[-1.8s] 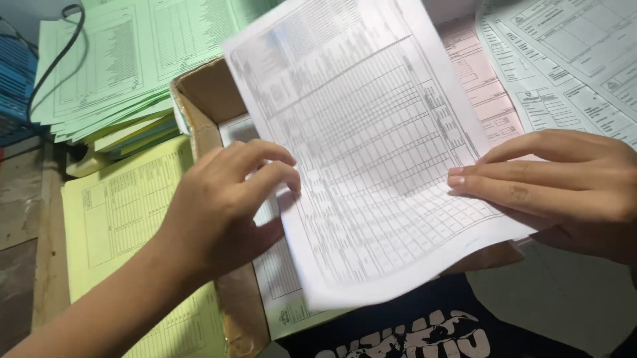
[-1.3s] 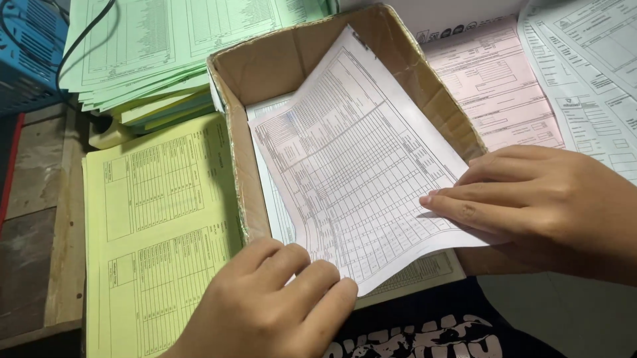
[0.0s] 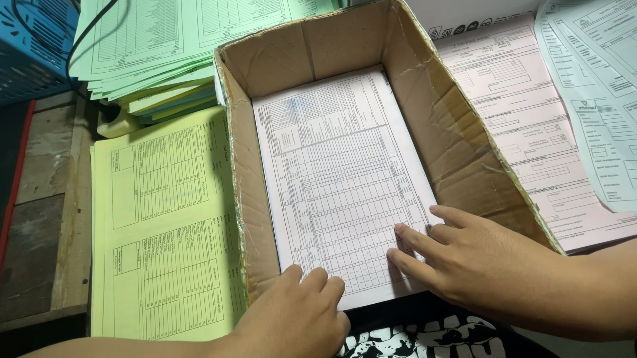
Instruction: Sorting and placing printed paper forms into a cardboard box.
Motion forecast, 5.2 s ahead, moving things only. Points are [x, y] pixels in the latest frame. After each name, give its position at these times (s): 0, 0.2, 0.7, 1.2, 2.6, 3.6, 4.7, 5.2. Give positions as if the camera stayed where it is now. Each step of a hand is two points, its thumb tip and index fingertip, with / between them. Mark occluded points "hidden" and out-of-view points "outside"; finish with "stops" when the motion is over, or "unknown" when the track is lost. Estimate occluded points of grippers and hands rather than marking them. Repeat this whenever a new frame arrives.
pink form with grid table: [340, 187] [343, 188] [352, 195] stops
yellow printed form: [164, 229] [164, 229] [164, 229] [164, 229] [164, 229] [125, 248] [166, 239] [272, 199]
left hand: [332, 319]/[315, 330] [333, 322]/[314, 329] [264, 212]/[218, 214] [283, 342]/[257, 285] [240, 351]/[240, 263] [146, 337]/outside outside/[190, 341] [359, 322]/[375, 302]
right hand: [428, 274]/[393, 251] [427, 275]/[393, 250] [475, 164]/[490, 63] [456, 197]/[432, 97] [422, 160]/[408, 58] [259, 212]/[222, 190] [223, 197]/[195, 95] [355, 164]/[302, 106]

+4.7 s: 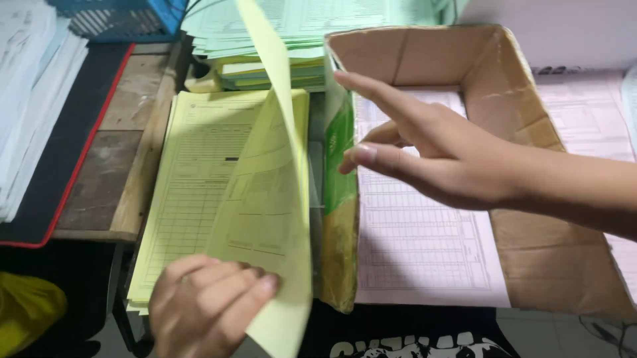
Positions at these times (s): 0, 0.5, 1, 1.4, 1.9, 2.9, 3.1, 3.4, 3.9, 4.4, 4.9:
cardboard box: [438, 174] [438, 174] [438, 174] [438, 174] [438, 174] [438, 174] [438, 174] [419, 175] stops
yellow printed form: [267, 189] [361, 177] [421, 166] [397, 171] [394, 195] [400, 188] stops
left hand: outside/[273, 282] [449, 301]/[460, 289] [433, 261]/[425, 266] [400, 218]/[403, 239] [363, 270]/[364, 282] [356, 90]/[340, 66] [332, 90]/[323, 73] [341, 106]/[327, 84] [340, 106]/[327, 86] [353, 108]/[344, 73] [298, 40]/[316, 7]
right hand: [358, 158]/[335, 69] [454, 165]/[422, 102] [521, 140]/[494, 130] [496, 288]/[464, 226] [490, 287]/[452, 262] [606, 47]/[584, 35] [544, 65]/[529, 54] [498, 92]/[491, 86] [501, 94]/[495, 84] [510, 92]/[498, 91] [571, 66]/[579, 49]

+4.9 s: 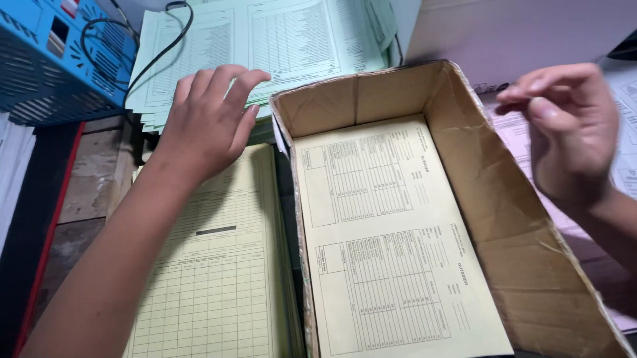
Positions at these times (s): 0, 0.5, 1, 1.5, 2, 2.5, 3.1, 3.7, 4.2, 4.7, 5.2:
green printed form: [244, 45] [245, 49] [243, 47] [270, 49] [275, 13] [471, 238] [468, 203] [402, 234] [378, 234] [385, 232] [385, 232]
left hand: [250, 112]/[263, 79] [235, 99]/[256, 86] [249, 92]/[255, 90] [241, 79]/[242, 72] [255, 48]/[237, 66] outside [386, 312]/[396, 256] [371, 355]/outside [368, 347]/[361, 336] [430, 346]/[397, 302] [282, 170]/[279, 158]
right hand: [537, 108]/[541, 90] [478, 118]/[479, 109] [448, 161]/[447, 137] [475, 182]/[473, 164] [524, 215]/[517, 199] [560, 234]/outside [536, 295]/[508, 279] [473, 347]/[447, 338] [464, 351]/[419, 311] outside/[445, 251] [481, 130]/[476, 118]

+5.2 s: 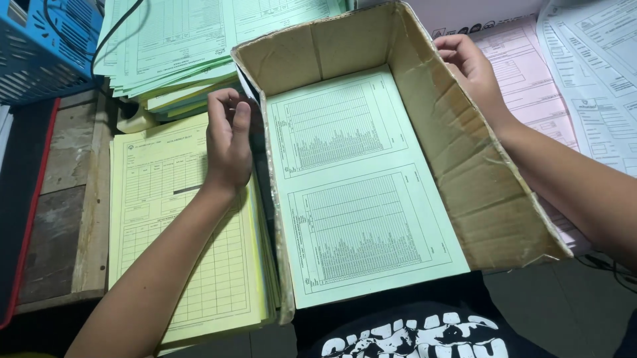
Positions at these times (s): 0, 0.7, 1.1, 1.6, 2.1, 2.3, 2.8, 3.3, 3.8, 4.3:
white printed form: [612, 35] [612, 35] [612, 35] [612, 35] [612, 35] [612, 35] [612, 35] [612, 35] outside outside
left hand: [242, 107]/[242, 101] [254, 109]/[245, 102] [254, 108]/[247, 102] [258, 110]/[250, 102] [261, 111]/[250, 103] [262, 111]/[252, 104] [264, 112]/[254, 105] [257, 115]/[249, 89] [284, 109]/[280, 83] unknown
right hand: [435, 60]/[431, 50] [429, 68]/[425, 74] [428, 69]/[422, 73] [427, 65]/[421, 75] [430, 68]/[426, 58] [425, 68]/[425, 58] [428, 65]/[424, 65] outside outside outside

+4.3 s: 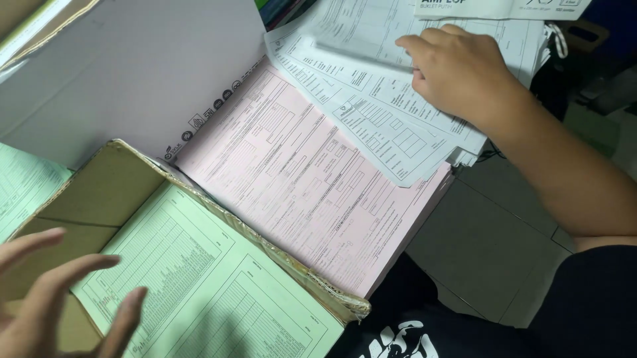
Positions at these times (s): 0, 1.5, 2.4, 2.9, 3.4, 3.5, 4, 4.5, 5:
cardboard box: [179, 293] [179, 293] [179, 293] [179, 293] [179, 293] [179, 293] [184, 313] [200, 304] [183, 317]
white printed form: [408, 45] [241, 250] [165, 300] [195, 308] [193, 317] [199, 320] stops
right hand: [421, 68]/[402, 44] [310, 270]/[268, 225] [226, 328]/[207, 320] outside/[218, 313] outside outside [171, 216]/[156, 188] [285, 234]/[260, 207] [376, 300]/[297, 251]

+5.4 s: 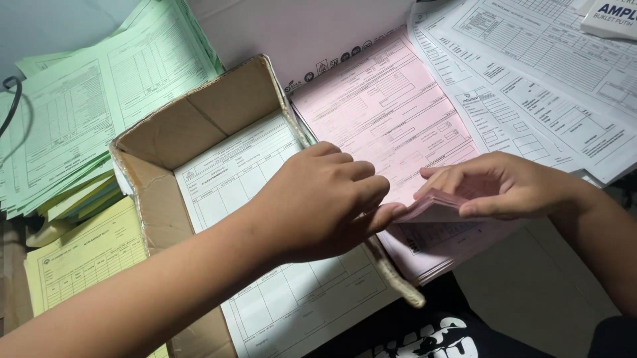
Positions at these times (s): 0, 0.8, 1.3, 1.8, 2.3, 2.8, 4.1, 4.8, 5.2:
pink form with boxed sections: [388, 139] [395, 124] [401, 124] [369, 153] [296, 201] [278, 250] [264, 236] stops
left hand: [401, 212]/[368, 207] [401, 169]/[409, 178] [408, 172]/[416, 174] [343, 187]/[359, 174] [202, 322]/[215, 284] [244, 352]/[227, 312] [76, 234]/[71, 184] [131, 223]/[109, 188] [147, 216]/[136, 198]
right hand: [459, 217]/[439, 214] [501, 140]/[496, 146] [512, 149]/[499, 165] [438, 191]/[425, 167] [393, 209]/[372, 195] [343, 277]/[327, 240] [321, 70]/[304, 52] [311, 89]/[297, 93] [307, 103]/[296, 104]

